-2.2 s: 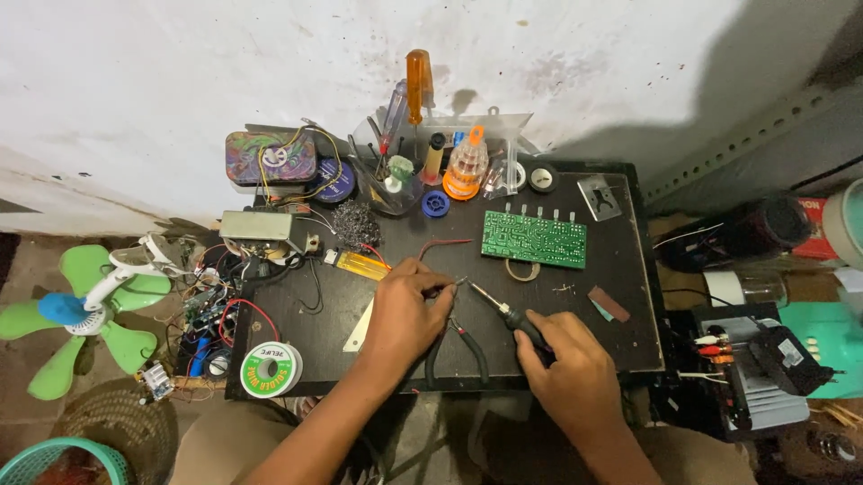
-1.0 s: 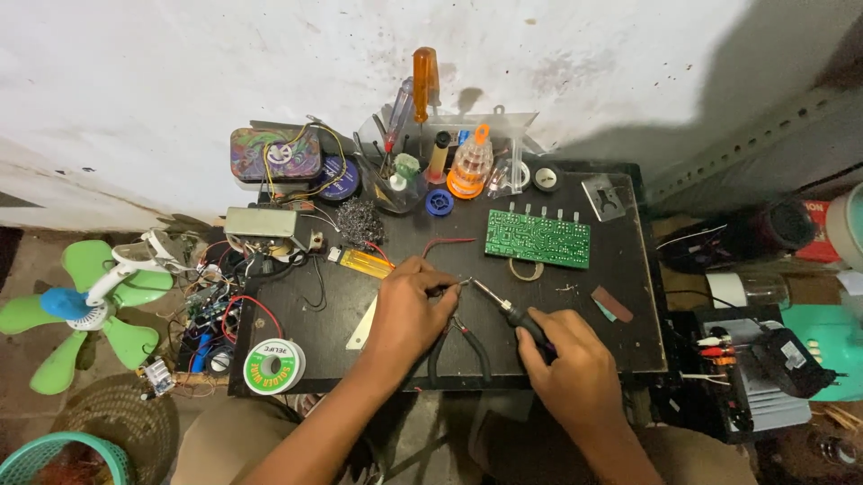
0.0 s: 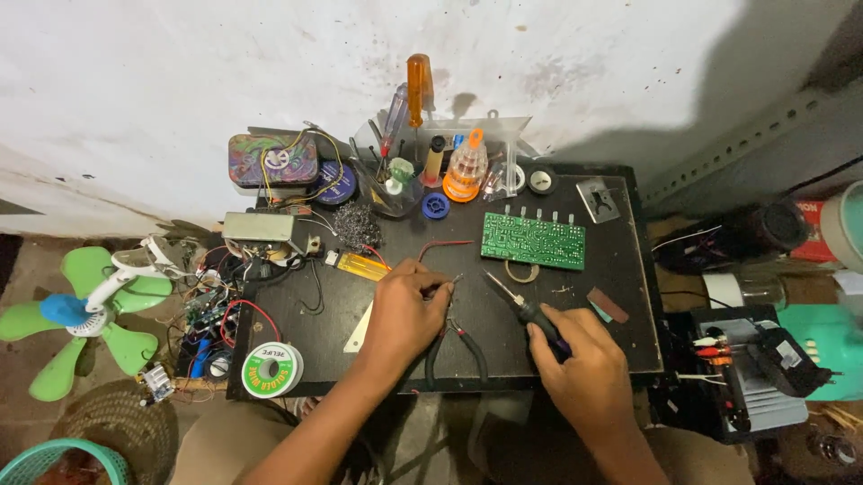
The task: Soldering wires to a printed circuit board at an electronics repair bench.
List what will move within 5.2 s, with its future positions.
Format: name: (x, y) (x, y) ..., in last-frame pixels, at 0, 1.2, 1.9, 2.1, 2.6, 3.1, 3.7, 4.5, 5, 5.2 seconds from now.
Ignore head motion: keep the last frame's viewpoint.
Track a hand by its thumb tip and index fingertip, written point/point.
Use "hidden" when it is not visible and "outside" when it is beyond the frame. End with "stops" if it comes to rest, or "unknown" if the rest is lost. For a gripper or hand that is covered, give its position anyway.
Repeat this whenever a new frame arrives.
soldering iron with black and blue handle: (537, 319) (638, 244) (632, 248) (632, 247) (633, 254) stops
small black-handled pliers: (456, 339) (456, 339) (456, 339) (456, 339) (451, 336) (482, 350) (494, 337) (489, 338) (478, 340) (478, 343)
short red wire: (431, 245) (431, 245) (431, 245) (431, 245) (431, 245) (431, 245) (431, 245) (431, 242) (415, 237) (412, 259)
short dark gray wire: (456, 279) (456, 279) (447, 293) (446, 293) (438, 294) (414, 297) (372, 303) (317, 311) stops
left hand: (447, 287)/(451, 276) (423, 288)/(423, 279) (432, 299)/(419, 299) (425, 296)/(416, 297) (425, 300)/(403, 322) (408, 293)/(397, 299) (350, 291)/(333, 283) (420, 259)/(410, 273) (394, 262)/(398, 258) (394, 291)/(396, 292)
right hand: (534, 329)/(543, 306) (623, 243)/(638, 237) (614, 253)/(637, 249) (619, 247)/(661, 235) (469, 346)/(478, 344) (502, 358)/(501, 346) (510, 350)/(511, 338) (508, 350)/(506, 338) (500, 351)/(496, 341) (500, 353)/(494, 341)

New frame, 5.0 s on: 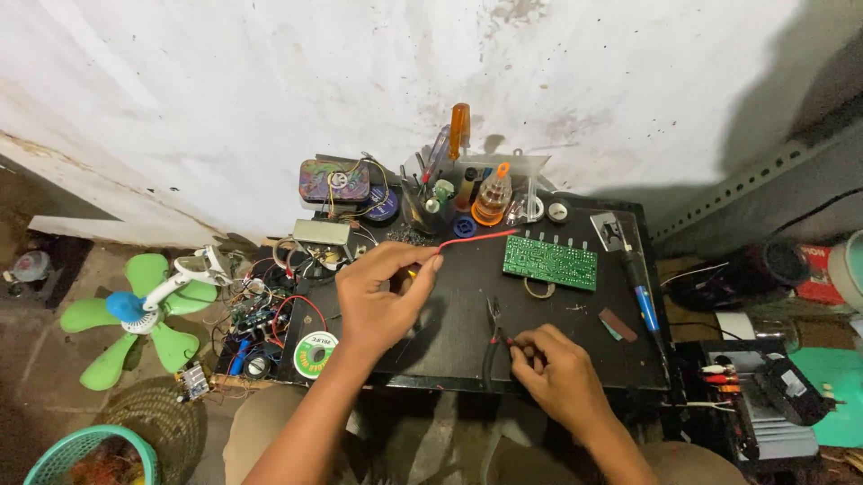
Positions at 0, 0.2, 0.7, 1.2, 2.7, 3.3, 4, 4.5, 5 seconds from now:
small black-handled pliers: (496, 342) (496, 345) (486, 352) (485, 352) (469, 344) stops
short red wire: (450, 242) (445, 264) (450, 305) (449, 303) (467, 307) (474, 306) (455, 323) (442, 335) (442, 335)
left hand: (434, 257)/(439, 254) (430, 285)/(432, 287) (439, 322)/(438, 325) (437, 321)/(435, 325) (468, 310)/(466, 303) (466, 314)/(464, 307) (469, 314)/(469, 304) (401, 302)/(406, 299) (460, 314)/(459, 306)
right hand: (515, 354)/(513, 346) (515, 356)/(510, 346) (500, 359)/(495, 357) (498, 359)/(493, 358) (487, 352)/(488, 343) (481, 300)/(477, 303) (511, 290)/(513, 285) (624, 272)/(643, 271) (634, 269)/(645, 271)

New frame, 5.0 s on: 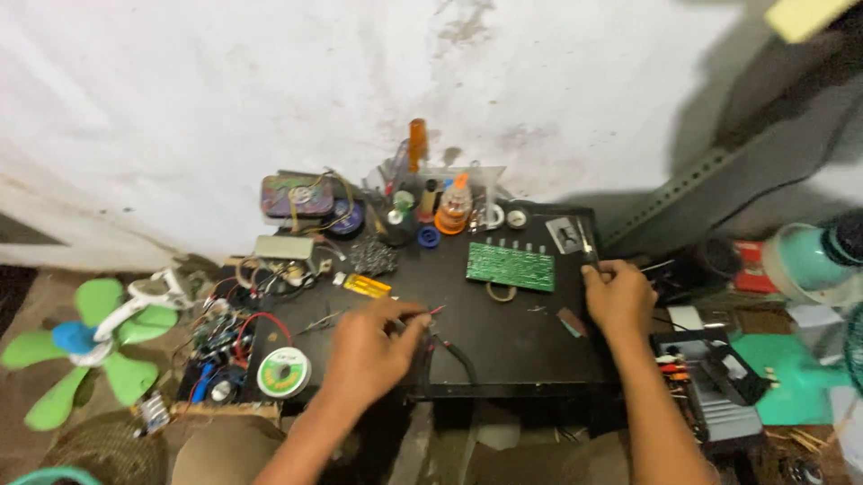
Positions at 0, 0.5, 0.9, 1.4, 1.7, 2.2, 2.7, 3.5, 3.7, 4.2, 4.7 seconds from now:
soldering iron with black and blue handle: (597, 272) (506, 332) (492, 346) (502, 358) (507, 384) (521, 399) (525, 400) (519, 400) (521, 403) (523, 398) (523, 395)
small piece of reddish sandpaper: (572, 322) (572, 322) (569, 319) (540, 285) (563, 285) (555, 324) (564, 331) (553, 331) (556, 324) (577, 312) (591, 309)
left hand: (423, 320)/(423, 312) (524, 357)/(535, 345) (505, 363)/(506, 332) (515, 379)/(523, 362) (516, 397)/(527, 386) (524, 419)/(537, 413) (531, 413)/(549, 408) (532, 428)/(517, 414) (531, 433)/(516, 409) (531, 427)/(518, 403) (523, 415)/(536, 396)
right hand: (588, 269)/(598, 270) (504, 342)/(511, 328) (568, 324)/(583, 314) (545, 296)/(550, 285) (570, 297)/(575, 293) (563, 333)/(567, 326) (574, 337)/(577, 335) (561, 336)/(562, 329) (564, 334)/(569, 324) (589, 320)/(593, 314) (601, 315)/(608, 311)

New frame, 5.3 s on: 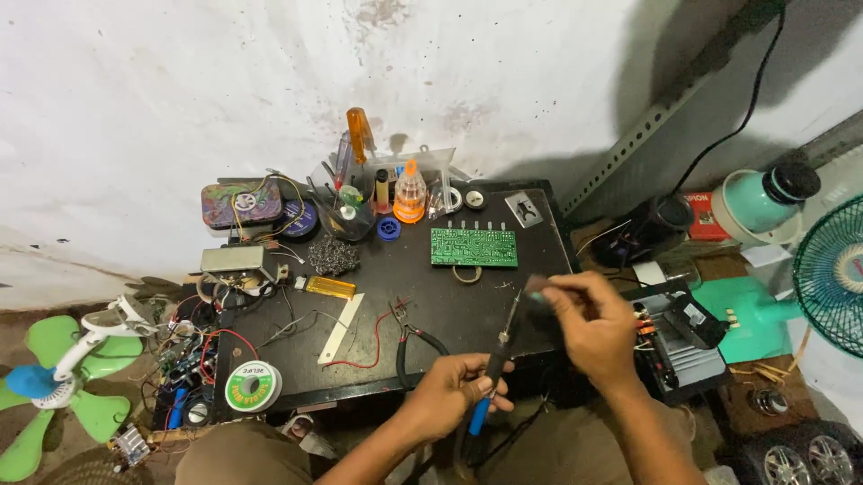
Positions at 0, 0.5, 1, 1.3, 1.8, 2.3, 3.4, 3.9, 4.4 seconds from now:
soldering iron with black and blue handle: (494, 368) (496, 368) (495, 365) (491, 369) (489, 362) (484, 345) (514, 304) stops
small piece of reddish sandpaper: (537, 287) (536, 281) (538, 279) (527, 279) (562, 244) (533, 299) hidden hidden hidden
thin strand of solder wire: (328, 315) (328, 315) (328, 315) (328, 315) (328, 315) hidden (318, 314) (326, 315) (374, 301)
left hand: (492, 378)/(512, 369) (492, 379)/(515, 372) (495, 381)/(503, 374) (497, 388)/(490, 372) (494, 385)/(483, 366) (496, 363)/(478, 348) (348, 347)/(337, 356) (339, 356)/(340, 344) (361, 318)/(362, 314)
right hand: (548, 292)/(553, 285) (549, 289)/(552, 281) (550, 285)/(554, 277) (537, 288)/(540, 279) (569, 245)/(577, 244) (548, 286)/(549, 275) (508, 324)/(508, 295) (503, 327)/(492, 321) (498, 317)/(504, 296)

